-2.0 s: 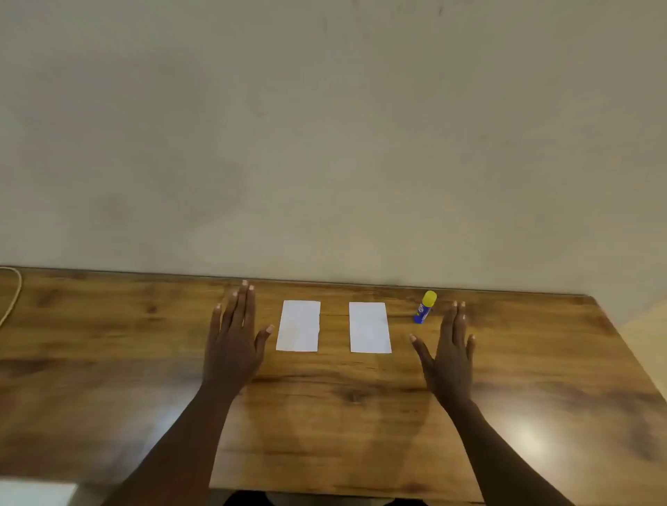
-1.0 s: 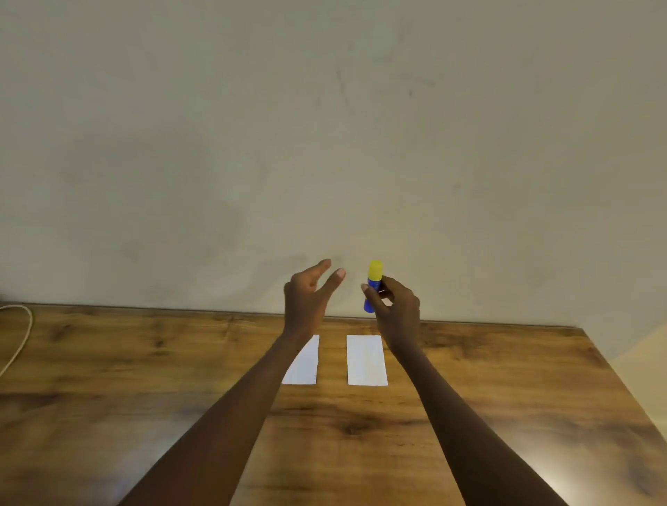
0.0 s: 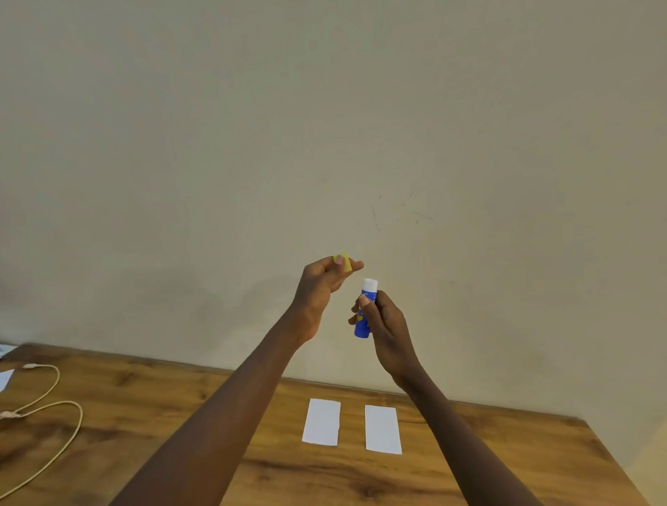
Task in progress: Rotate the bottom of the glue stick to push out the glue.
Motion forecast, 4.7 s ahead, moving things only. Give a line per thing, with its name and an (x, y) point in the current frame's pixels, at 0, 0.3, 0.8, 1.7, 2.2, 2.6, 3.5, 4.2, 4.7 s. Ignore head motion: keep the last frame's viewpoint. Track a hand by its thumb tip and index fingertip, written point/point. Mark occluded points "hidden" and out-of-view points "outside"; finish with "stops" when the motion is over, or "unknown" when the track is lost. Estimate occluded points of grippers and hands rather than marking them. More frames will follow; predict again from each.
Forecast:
blue glue stick: (366, 308) (369, 287) (361, 277) (359, 271) (360, 269) (365, 264) (372, 265) stops
yellow glue stick cap: (343, 263) (345, 279) (343, 270) (342, 263) (344, 262) (348, 256) (354, 256) stops
left hand: (344, 256)/(360, 265) (352, 277)/(359, 277) (354, 272)/(359, 264) (356, 261)/(359, 258) (357, 261)/(360, 257) (360, 255)/(362, 252) (367, 255)/(370, 251) (374, 255)/(377, 251) (371, 255)/(371, 249)
right hand: (361, 300)/(355, 300) (361, 282)/(360, 275) (353, 281)/(358, 279) (371, 285)/(356, 281) (366, 282)/(355, 282) (366, 280)/(358, 281) (375, 283)/(365, 280) (389, 282)/(372, 276) (370, 283)/(371, 280)

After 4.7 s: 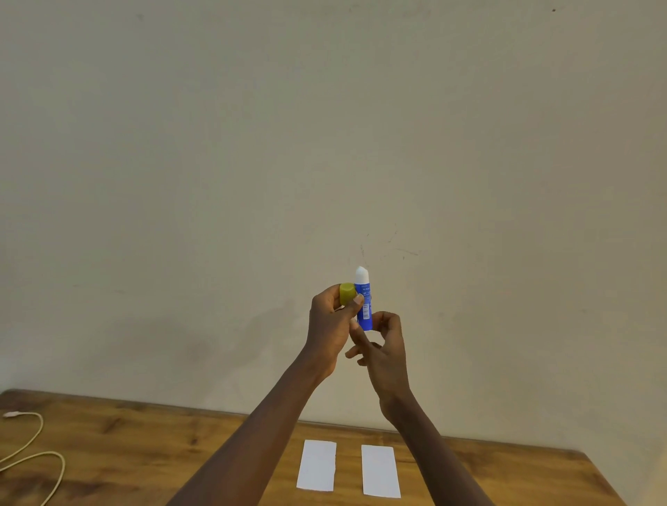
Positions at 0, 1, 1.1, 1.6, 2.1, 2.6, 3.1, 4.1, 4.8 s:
blue glue stick: (364, 300) (370, 296) (370, 299) (367, 296) (369, 293) (373, 293) (371, 293) (365, 318) (348, 413)
yellow glue stick cap: (347, 293) (352, 290) (353, 293) (349, 289) (352, 288) (356, 288) (354, 290) (349, 313) (330, 410)
left hand: (358, 293)/(359, 286) (364, 291)/(363, 285) (366, 294)/(365, 288) (360, 289)/(359, 285) (363, 287)/(362, 281) (369, 288)/(368, 282) (365, 288)/(364, 283) (362, 315)/(367, 312) (337, 413)/(340, 414)
right hand: (359, 320)/(359, 316) (370, 314)/(364, 312) (364, 315)/(362, 315) (376, 317)/(357, 317) (364, 316)/(362, 307) (367, 313)/(374, 310) (365, 310)/(375, 311) (371, 334)/(368, 327) (345, 423)/(339, 409)

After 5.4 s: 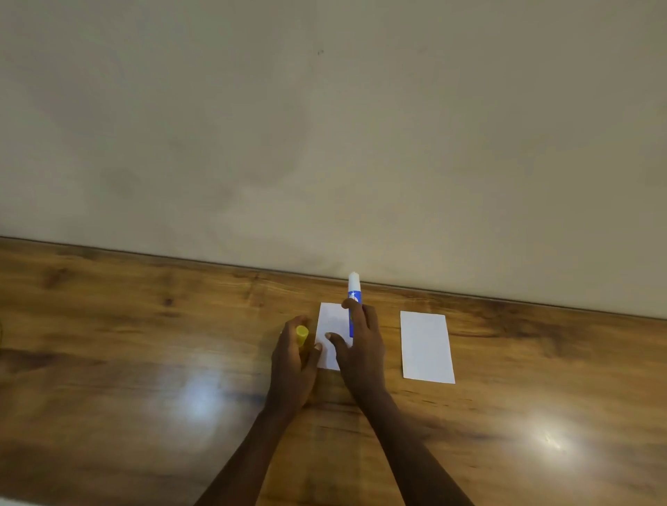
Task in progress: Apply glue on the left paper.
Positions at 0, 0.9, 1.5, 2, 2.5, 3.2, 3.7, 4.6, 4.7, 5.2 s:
blue glue stick: (354, 306) (368, 335) (348, 348) (378, 328) (353, 362) (353, 329) (359, 327) (367, 340) (366, 340) (353, 342)
yellow glue stick cap: (301, 334) (304, 348) (308, 347) (309, 349) (310, 349) stops
white paper slip: (337, 336) (353, 373) (357, 370) (358, 369) (345, 357) (342, 347) (343, 346) (353, 358) stops
left hand: (319, 340)/(305, 318) (334, 364)/(300, 328) (333, 369)/(305, 338) (334, 364)/(307, 340) (334, 364)/(307, 337) (335, 362)/(307, 342) (335, 363)/(307, 341) (331, 362)/(308, 343) (330, 363)/(309, 344) (336, 366)/(308, 341)
right hand: (325, 334)/(341, 302) (360, 336)/(358, 327) (329, 353)/(339, 346) (359, 330)/(366, 322) (336, 380)/(340, 346) (333, 334)/(335, 333) (342, 331)/(344, 319) (369, 369)/(349, 343) (370, 370)/(349, 345) (344, 338)/(346, 330)

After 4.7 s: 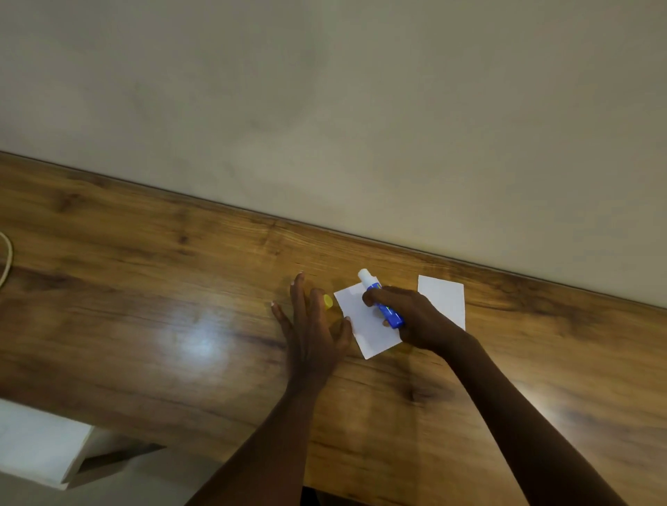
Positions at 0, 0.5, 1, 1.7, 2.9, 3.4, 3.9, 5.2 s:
blue glue stick: (381, 299) (369, 299) (387, 291) (366, 314) (350, 295) (402, 290) (388, 294) (377, 289)
white paper slip: (370, 317) (369, 319) (367, 318) (356, 308) (363, 305) (362, 305) (360, 305) (366, 320)
right hand: (382, 328)/(364, 302) (360, 294)/(363, 287) (371, 288)/(374, 280) (349, 328)/(354, 296) (340, 297)/(344, 288) (386, 290)/(398, 278) (364, 308)/(380, 282) (368, 276)/(369, 274)

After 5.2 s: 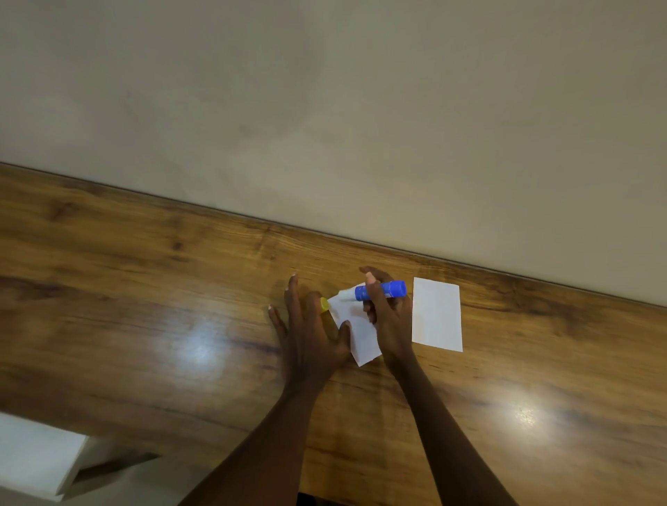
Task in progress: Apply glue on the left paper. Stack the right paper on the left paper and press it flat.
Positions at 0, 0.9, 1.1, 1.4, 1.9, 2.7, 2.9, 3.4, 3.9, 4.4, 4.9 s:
blue glue stick: (372, 292) (388, 290) (403, 298) (376, 316) (392, 313) (611, 369) (644, 399) (595, 396) (603, 399) stops
yellow glue stick cap: (323, 305) (325, 306) (326, 306) (327, 305) (328, 307) (521, 330) (549, 361) (519, 375) (523, 378) stops
white paper slip: (437, 314) (437, 314) (437, 314) (437, 314) (437, 314) (437, 314) (437, 314) (437, 314) (437, 314) (436, 308) (404, 296)
left hand: (346, 322)/(319, 297) (346, 325)/(320, 300) (346, 324)/(321, 299) (343, 319)/(322, 297) (331, 311)/(326, 299) (545, 341)/(530, 306) (563, 368)/(547, 329) (527, 383)/(520, 338) (392, 325)/(386, 290) (340, 349)/(330, 308) (358, 369)/(344, 336)
right hand: (363, 280)/(364, 278) (377, 284)/(386, 273) (374, 313)/(382, 285) (347, 366)/(357, 331) (370, 315)/(370, 308) (578, 373)/(589, 358) (599, 394)/(605, 377) (567, 409)/(586, 379) (512, 351)/(521, 333) (426, 332)/(457, 328) (414, 313)/(425, 295)

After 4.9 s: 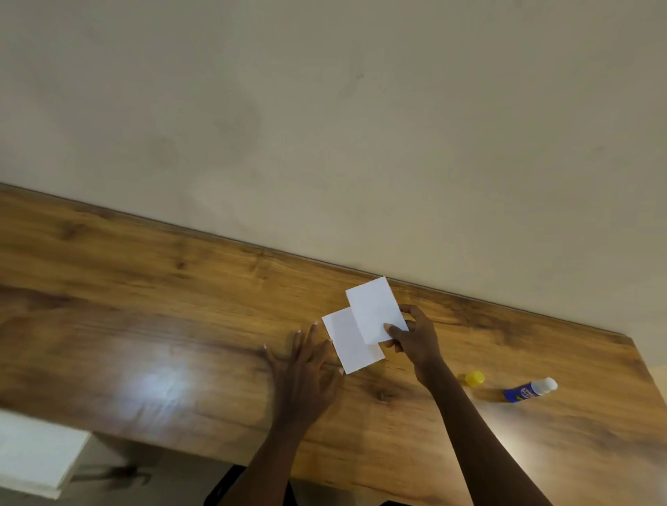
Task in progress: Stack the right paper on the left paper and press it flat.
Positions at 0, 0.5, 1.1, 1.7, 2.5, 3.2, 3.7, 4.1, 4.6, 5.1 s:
white paper slip: (376, 310) (356, 335) (353, 338) (351, 338) (349, 338) (349, 338) (349, 338) (349, 338) (347, 337) (364, 335)
left hand: (338, 371)/(326, 345) (340, 361)/(326, 331) (339, 362)/(324, 330) (340, 361)/(326, 329) (339, 363)/(325, 333) (340, 363)/(326, 330) (339, 363)/(327, 328) (341, 363)/(325, 327) (340, 365)/(325, 331) (340, 360)/(324, 322)
right hand: (384, 322)/(393, 309) (368, 341)/(376, 325) (362, 343)/(370, 327) (361, 344)/(379, 317) (337, 356)/(332, 317) (388, 371)/(383, 345) (348, 373)/(341, 352) (344, 330)/(344, 307) (359, 333)/(372, 337) (390, 350)/(383, 349)

